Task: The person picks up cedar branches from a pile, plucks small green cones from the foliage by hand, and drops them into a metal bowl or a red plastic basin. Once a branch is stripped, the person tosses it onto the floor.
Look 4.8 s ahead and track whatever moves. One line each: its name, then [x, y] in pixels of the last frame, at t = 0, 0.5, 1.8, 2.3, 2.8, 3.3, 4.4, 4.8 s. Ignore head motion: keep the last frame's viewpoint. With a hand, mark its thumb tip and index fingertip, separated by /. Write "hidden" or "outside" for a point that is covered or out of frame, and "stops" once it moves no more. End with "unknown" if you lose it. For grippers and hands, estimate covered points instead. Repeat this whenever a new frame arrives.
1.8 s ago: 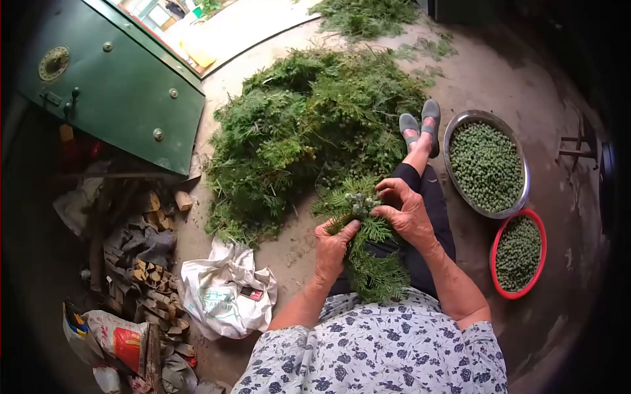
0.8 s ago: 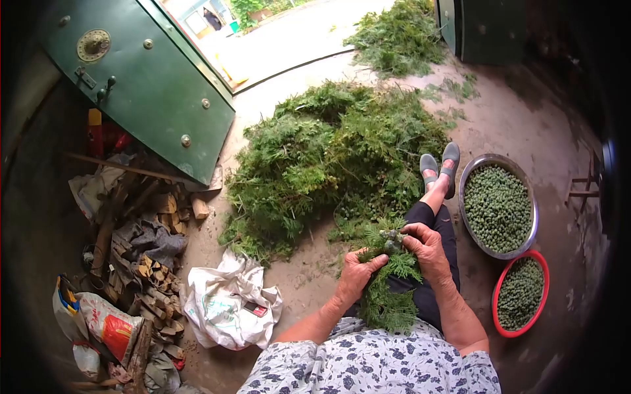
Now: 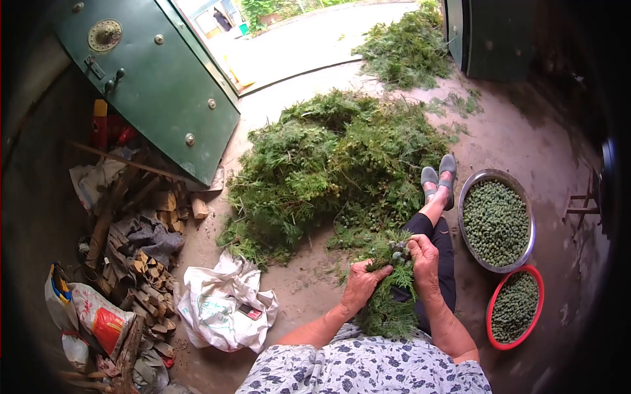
green cedar branch: [390, 286] [388, 283] [379, 283] [377, 287] [379, 287] [380, 287] [387, 288] [383, 280]
left hand: [391, 267]/[393, 262] [387, 268]/[384, 262] [379, 258]/[376, 257] [381, 268]/[379, 258] [385, 264]/[384, 259] [383, 261]/[380, 257] [387, 263]/[388, 260] [380, 260]/[380, 255]
right hand: [411, 240]/[408, 245] [418, 236]/[414, 238] [390, 250]/[393, 241] [386, 259]/[391, 245] [389, 259]/[389, 259] [393, 256]/[396, 251] [395, 264]/[393, 258] [439, 239]/[437, 233]

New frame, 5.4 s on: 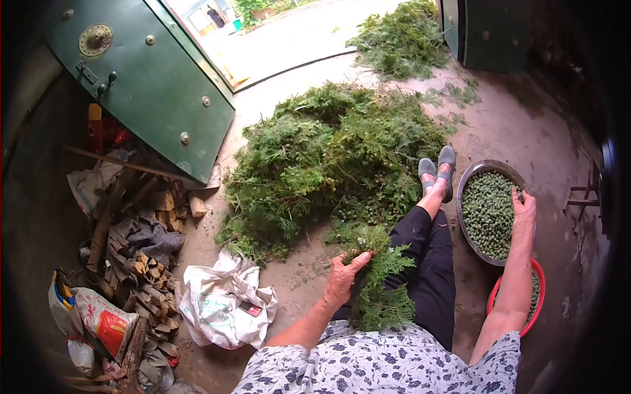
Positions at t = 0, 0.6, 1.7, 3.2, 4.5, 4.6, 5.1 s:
green cedar branch: [381, 278] [384, 278] [379, 291] [381, 279] [367, 287] [370, 291] [384, 293]
left hand: [366, 254]/[369, 251] [368, 256]/[370, 251] [386, 264]/[389, 265] [380, 255]/[378, 248] [335, 245]/[343, 227] [358, 264]/[370, 250] [383, 283]/[375, 278]
right hand: [513, 189]/[520, 187] [529, 192]/[534, 190] [384, 257]/[382, 247] [417, 222]/[414, 216] [386, 277]/[381, 270] [384, 276]/[380, 271] [393, 263]/[389, 257]

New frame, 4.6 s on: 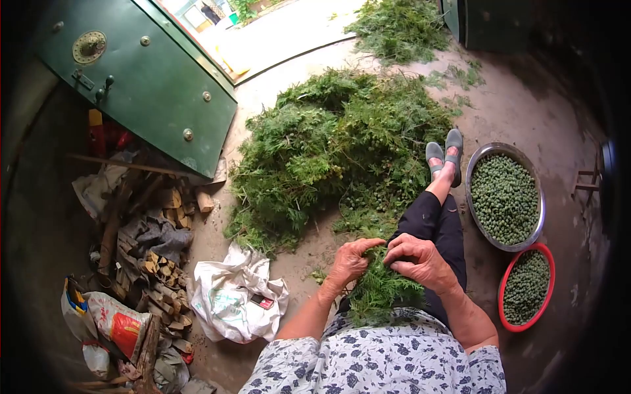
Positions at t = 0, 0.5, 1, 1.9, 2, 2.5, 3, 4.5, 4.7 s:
green cedar branch: [381, 282] [395, 283] [400, 274] [391, 264] [392, 265] [399, 276] [400, 270] [400, 258] [395, 260]
left hand: [367, 254]/[379, 239] [393, 272]/[385, 267] [392, 259]/[394, 261] [381, 253]/[379, 251] [385, 253]/[379, 249] [396, 258]/[388, 251] [396, 254]/[394, 250] [391, 252]/[391, 239] [390, 251]/[390, 242]
right hand: [394, 267]/[390, 261] [403, 252]/[398, 246] [406, 246]/[404, 236] [433, 215]/[430, 210] [432, 216]/[429, 213] [402, 243]/[402, 236] [407, 248]/[405, 238] [402, 240]/[400, 222] [400, 244]/[400, 231]

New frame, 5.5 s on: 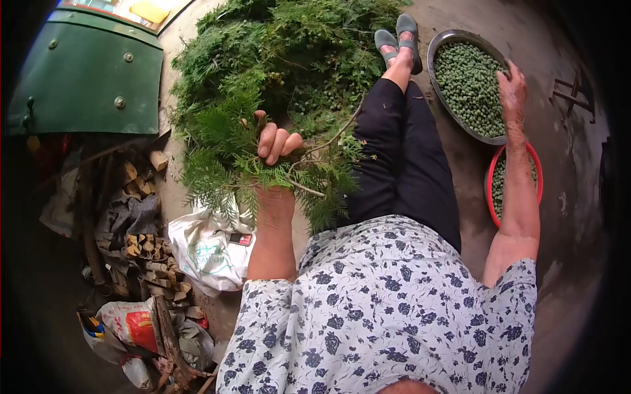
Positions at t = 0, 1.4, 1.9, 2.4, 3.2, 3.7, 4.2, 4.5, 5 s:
green cedar branch: [266, 163] [288, 166] [294, 168] [338, 189] [333, 196] [335, 197] [329, 197] [331, 200] [324, 186]
left hand: [249, 128]/[261, 110] [254, 149]/[266, 139] [264, 157]/[285, 147] [351, 154]/[342, 137] [338, 148]/[337, 144] [339, 148]/[335, 140] [328, 144]/[323, 141] [342, 150]/[336, 140] [326, 141]/[332, 148]
right hand: [499, 72]/[505, 58] [356, 126]/[355, 120] [358, 129]/[355, 131] [357, 128]/[352, 126] [352, 142]/[350, 134] [352, 143]/[354, 134] [354, 124]/[354, 117] [341, 139]/[344, 136] [377, 107]/[369, 104]

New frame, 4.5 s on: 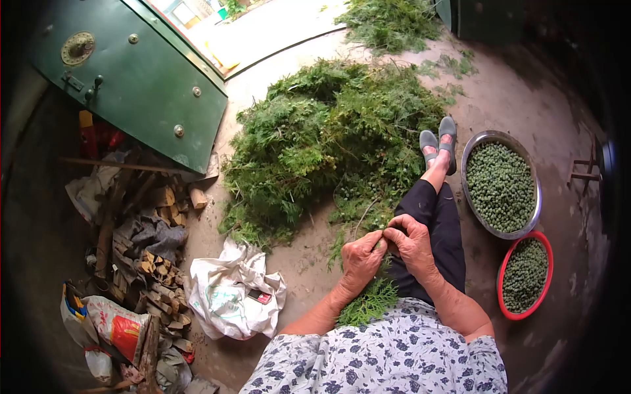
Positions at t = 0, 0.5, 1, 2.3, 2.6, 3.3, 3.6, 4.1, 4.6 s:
green cedar branch: [369, 276] [366, 265] [370, 270] [377, 278] [372, 273] [347, 255] [341, 243] [338, 240] [364, 224]
left hand: [384, 239]/[381, 230] [375, 231]/[378, 237] [383, 238]/[386, 242] [391, 237]/[388, 244] [379, 226]/[379, 232] [324, 199]/[342, 195] [313, 190]/[317, 218] [307, 189]/[318, 211] [310, 187]/[337, 179]
right hand: [386, 231]/[388, 229] [416, 209]/[411, 206] [406, 217]/[390, 218] [395, 231]/[395, 227] [447, 204]/[446, 203] [528, 170]/[533, 171] [537, 179]/[542, 177] [416, 202]/[415, 186] [397, 190]/[399, 168]

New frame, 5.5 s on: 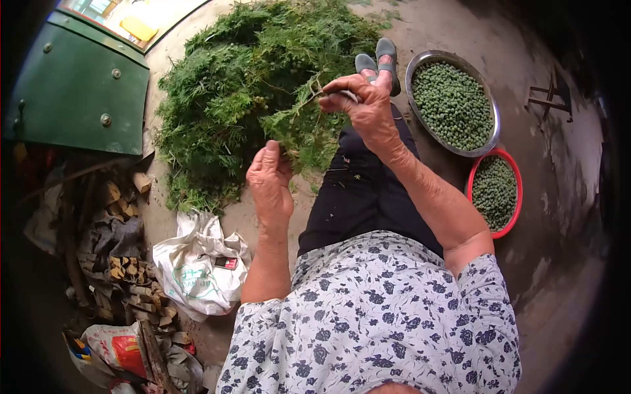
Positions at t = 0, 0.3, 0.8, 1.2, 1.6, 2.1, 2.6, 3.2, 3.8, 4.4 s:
green cedar branch: [306, 123] [306, 82] [274, 106] [254, 118] [256, 160] [271, 106] hidden hidden hidden hidden
left hand: [271, 144]/[277, 141] [282, 140]/[284, 136] [277, 140]/[277, 136] [264, 145]/[259, 137] [262, 185]/[258, 183] [244, 119]/[249, 115] [313, 99]/[302, 94] [299, 179]/[296, 179] [324, 195]/[322, 187] [316, 156]/[314, 143]
right hand: [330, 96]/[327, 91] [316, 145]/[305, 136] [298, 191]/[284, 182] [326, 184]/[309, 176] [354, 163]/[349, 158] [372, 169]/[370, 163] [378, 164]/[375, 159] [379, 134]/[372, 128] [380, 128]/[373, 122] [374, 126]/[368, 123]

